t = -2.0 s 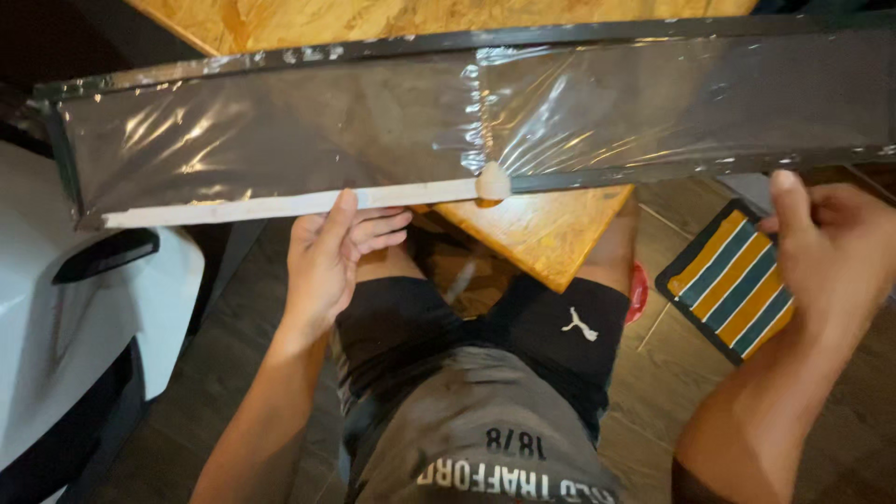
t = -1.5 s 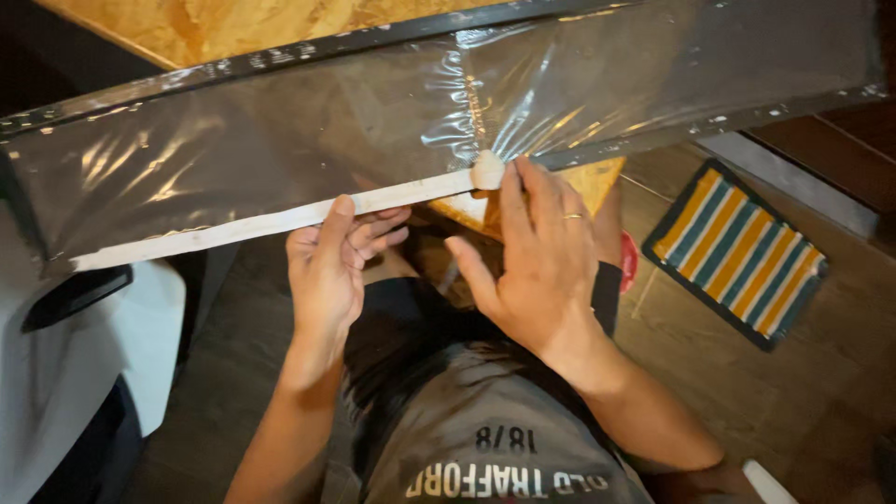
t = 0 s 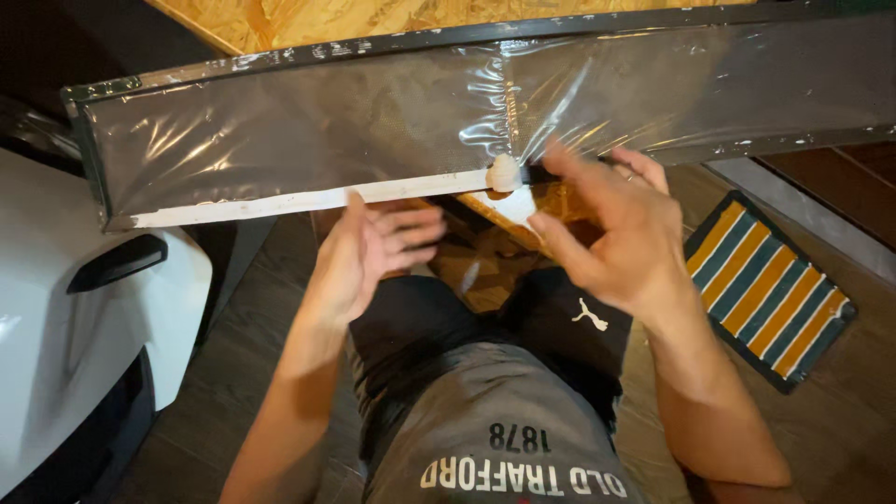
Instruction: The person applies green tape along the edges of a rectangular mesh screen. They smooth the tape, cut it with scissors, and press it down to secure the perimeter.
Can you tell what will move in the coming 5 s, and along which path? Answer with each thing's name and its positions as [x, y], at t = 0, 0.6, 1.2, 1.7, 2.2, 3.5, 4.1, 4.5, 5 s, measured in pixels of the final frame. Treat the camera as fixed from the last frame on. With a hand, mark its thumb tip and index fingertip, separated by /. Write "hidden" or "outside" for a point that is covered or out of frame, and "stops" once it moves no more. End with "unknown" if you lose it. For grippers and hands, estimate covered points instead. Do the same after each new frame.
rectangular mesh screen with plastic film: [507, 105] [531, 96] [521, 94] [518, 95] [522, 99] [495, 95] [591, 50] [608, 49] [620, 44]
wad of white tape: [504, 174] [493, 178] [482, 183] [459, 186] hidden hidden hidden hidden [466, 143]
left hand: [363, 193]/[421, 205] [515, 195]/[530, 176] [490, 194]/[506, 164] [461, 214]/[468, 173] [469, 249]/[504, 178] [423, 233]/[442, 187] [502, 186]/[527, 151] [462, 191]/[502, 143] [424, 193]/[469, 143]
right hand: [535, 223]/[554, 150] [544, 218]/[547, 169] [549, 198]/[544, 161] [547, 198]/[542, 164] [548, 198]/[547, 166] [462, 195]/[444, 165] [563, 157]/[540, 130] [560, 147]/[550, 121] [568, 143]/[562, 119]

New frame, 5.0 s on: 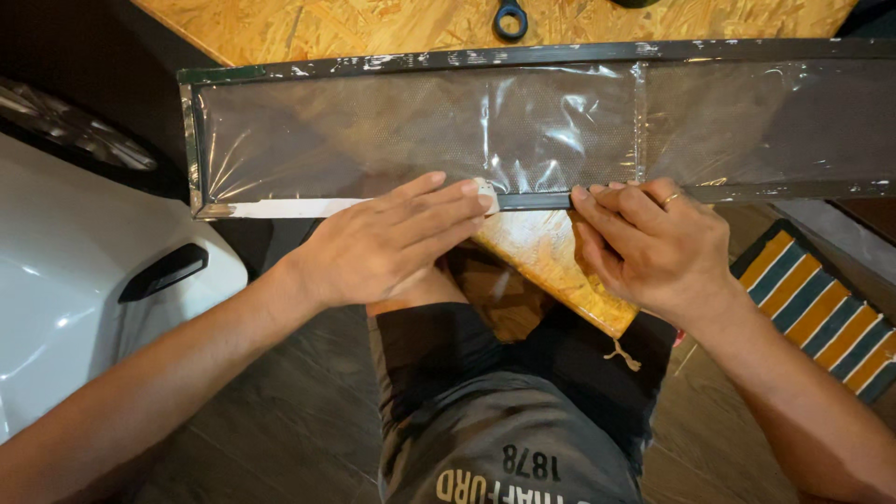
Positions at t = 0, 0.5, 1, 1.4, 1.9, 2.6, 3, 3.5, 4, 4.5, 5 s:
rectangular mesh screen with plastic film: [640, 123] [630, 127] [611, 132] [609, 130] [606, 136] [605, 134] [605, 136] [602, 135] [606, 134] [597, 147] [530, 171]
wad of white tape: [483, 197] [456, 199] [431, 201] [411, 202] [389, 204] [361, 206] [327, 209] [319, 207] [312, 206] [314, 205] [297, 211]
left hand: [437, 251]/[483, 210] [551, 263]/[603, 180] [454, 277]/[480, 187] [390, 256]/[406, 184] [464, 288]/[477, 191] [338, 251]/[350, 203] [309, 241]/[285, 190] [314, 247]/[339, 196] [277, 240]/[296, 205] [143, 231]/[167, 184] [170, 190]/[184, 152]
right hand: [583, 212]/[577, 192] [585, 236]/[589, 226] [568, 220]/[559, 202] [562, 217]/[553, 198] [559, 221]/[551, 197] [563, 215]/[558, 198] [563, 216]/[558, 199] [565, 221]/[557, 200] [571, 221]/[568, 204] [528, 225]/[521, 168] [335, 258]/[260, 221]

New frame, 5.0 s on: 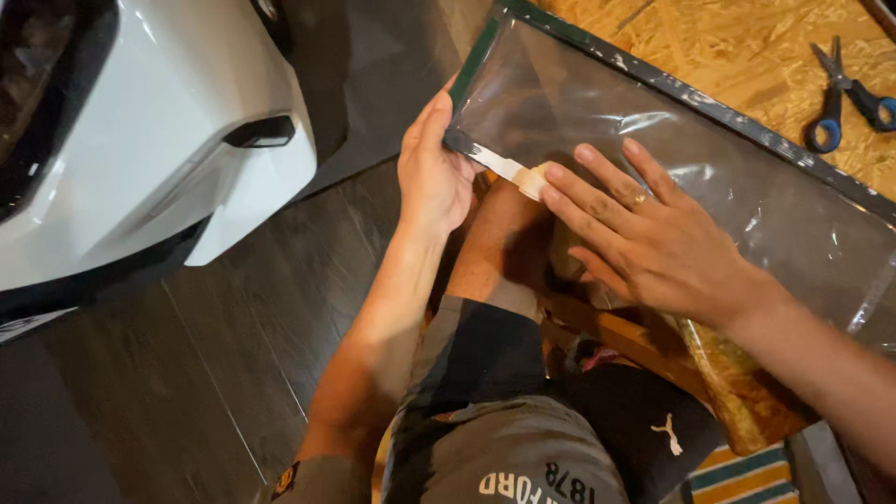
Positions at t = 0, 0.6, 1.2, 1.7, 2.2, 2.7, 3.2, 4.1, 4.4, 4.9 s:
rectangular mesh screen with plastic film: [868, 301] [840, 292] [842, 293] [830, 292] [815, 281] [817, 283] [813, 277] [823, 283] [817, 285] outside
wad of white tape: [533, 182] [518, 169] [495, 148] [482, 144] [477, 149] [466, 130] [458, 118] [467, 105] [454, 72] outside
left hand: [440, 93]/[468, 64] [445, 94]/[474, 65] [446, 89]/[475, 60] [448, 93]/[475, 62] [443, 83]/[481, 59] [438, 81]/[488, 67] [440, 77]/[485, 61] [506, 124]/[488, 50] [507, 129]/[480, 53] [468, 141]/[481, 100]
right hand: [574, 254]/[546, 184] [529, 211]/[488, 157] [514, 192]/[530, 40] [531, 198]/[483, 143] [498, 165]/[436, 128] [491, 152]/[438, 117] [469, 127]/[438, 99] [485, 126]/[442, 94] [462, 87]/[444, 46] outside/[806, 203]

